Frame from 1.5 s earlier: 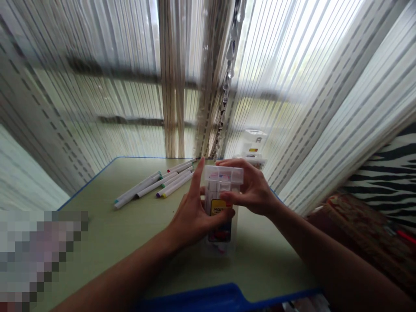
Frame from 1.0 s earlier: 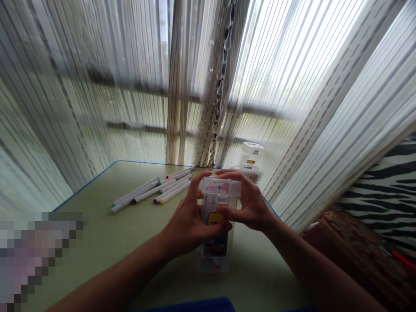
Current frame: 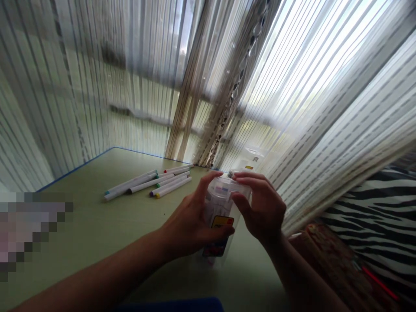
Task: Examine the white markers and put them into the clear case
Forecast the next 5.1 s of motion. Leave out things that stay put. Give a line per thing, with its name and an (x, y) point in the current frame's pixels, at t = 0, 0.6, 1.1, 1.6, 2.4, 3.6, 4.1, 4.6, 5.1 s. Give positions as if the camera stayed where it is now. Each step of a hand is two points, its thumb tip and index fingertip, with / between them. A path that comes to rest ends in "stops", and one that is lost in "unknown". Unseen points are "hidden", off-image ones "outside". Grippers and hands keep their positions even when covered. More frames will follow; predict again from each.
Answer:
clear plastic case filled with markers: (220, 223) (223, 222) (219, 231) (228, 230) (226, 233) (225, 238) (224, 239) (224, 245) (220, 241)
left hand: (232, 232)/(223, 176) (234, 230)/(222, 176) (228, 194)/(217, 181) (233, 201)/(226, 184) (231, 199)/(224, 185) (231, 195)/(223, 190) (229, 197)/(222, 189) (222, 197)/(221, 191) (224, 203)/(221, 188)
right hand: (234, 195)/(238, 183) (234, 191)/(227, 180) (232, 199)/(225, 187) (233, 204)/(232, 191) (233, 203)/(232, 191) (239, 200)/(233, 195) (232, 205)/(230, 192) (224, 207)/(229, 194) (221, 215)/(227, 189)

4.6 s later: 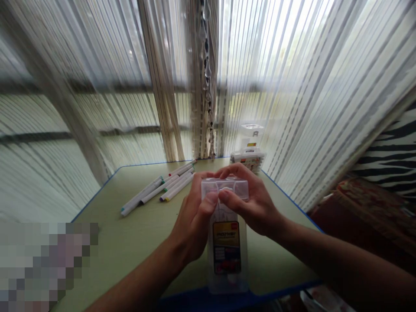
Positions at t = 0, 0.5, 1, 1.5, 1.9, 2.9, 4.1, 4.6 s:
clear plastic case filled with markers: (227, 234) (222, 231) (221, 229) (202, 206) (197, 198) (204, 172) (206, 174) (208, 170)
left hand: (215, 188)/(217, 180) (218, 193)/(216, 178) (218, 192)/(213, 173) (193, 175)/(187, 162) (190, 170)/(184, 158) (198, 177)/(202, 174) (205, 183)/(200, 174) (196, 171)/(206, 170)
right hand: (217, 198)/(223, 183) (218, 205)/(219, 178) (219, 204)/(219, 170) (206, 207)/(201, 186) (204, 213)/(198, 198) (217, 189)/(208, 179) (215, 190)/(207, 179) (220, 180)/(208, 178)

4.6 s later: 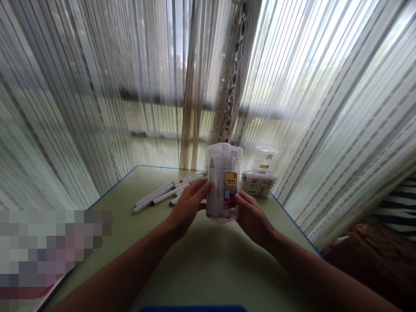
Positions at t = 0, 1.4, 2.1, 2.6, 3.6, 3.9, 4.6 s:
left hand: (214, 182)/(221, 183) (219, 194)/(222, 180) (218, 187)/(220, 181) (214, 184)/(215, 182) (218, 191)/(218, 178) (216, 188)/(216, 178) (219, 191)/(217, 176)
right hand: (234, 195)/(222, 191) (224, 207)/(224, 185) (230, 204)/(227, 181) (237, 199)/(227, 183) (239, 191)/(227, 183) (231, 205)/(225, 183) (232, 206)/(227, 188)

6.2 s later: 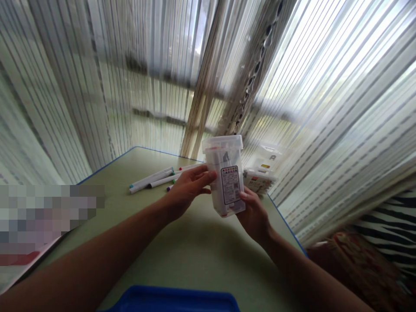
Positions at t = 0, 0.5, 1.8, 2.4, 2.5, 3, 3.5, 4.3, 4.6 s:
clear plastic case filled with markers: (226, 175) (226, 179) (227, 186) (228, 192) (228, 192) (236, 167) (259, 131) (254, 133) (249, 145)
left hand: (219, 173)/(224, 172) (221, 180)/(229, 169) (228, 196)/(223, 179) (229, 208)/(223, 181) (228, 210)/(222, 183) (238, 160)/(226, 164) (260, 117)/(252, 127) (257, 135)/(248, 116) unknown
right hand: (239, 193)/(227, 188) (243, 189)/(224, 189) (222, 220)/(216, 191) (222, 210)/(220, 188) (222, 211)/(222, 187) (235, 179)/(224, 170) (270, 113)/(257, 128) (256, 128)/(259, 120) (250, 145)/(252, 130)

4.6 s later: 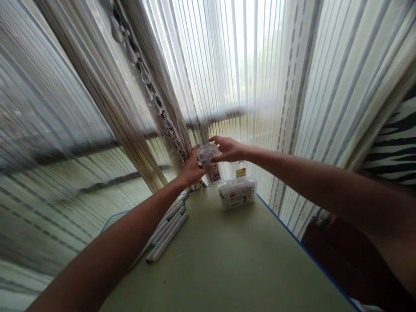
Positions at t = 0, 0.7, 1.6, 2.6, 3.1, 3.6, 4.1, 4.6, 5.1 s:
clear plastic case filled with markers: (211, 164) (217, 171) stops
empty clear plastic case: (239, 169) (238, 168) (237, 163) (244, 145) (193, 196) (190, 257) (206, 284) (202, 292) (198, 291)
right hand: (212, 163)/(208, 144) (221, 171)/(216, 157) (241, 164)/(228, 152) (249, 145)/(234, 129) (196, 183)/(183, 148) (196, 211)/(194, 201) (203, 237)/(197, 224) (202, 243)/(192, 232) (200, 244)/(194, 236)

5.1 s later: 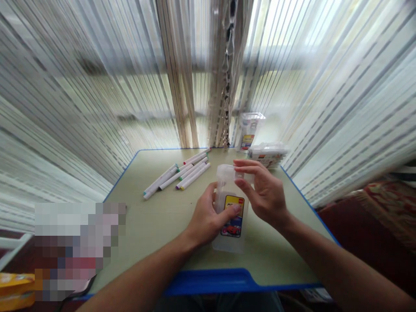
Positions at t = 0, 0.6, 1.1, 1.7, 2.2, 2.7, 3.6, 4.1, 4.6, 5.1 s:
empty clear plastic case: (231, 209) (233, 209) (232, 207) (223, 195) (218, 201) (209, 195) (214, 198) (214, 198) (216, 201) (219, 203)
left hand: (242, 206)/(231, 189) (244, 206)/(232, 188) (242, 201)/(232, 187) (231, 195)/(223, 175) (220, 185)/(224, 177) (211, 177)/(214, 172) (218, 179)/(216, 178) (218, 183)/(216, 181) (220, 187)/(216, 186) (224, 197)/(217, 185)
right hand: (238, 180)/(235, 172) (237, 181)/(238, 175) (238, 193)/(240, 190) (243, 183)/(246, 158) (226, 203)/(233, 163) (235, 165)/(228, 143) (216, 174)/(206, 161) (217, 171)/(207, 165) (219, 159)/(218, 170) (227, 141)/(224, 165)

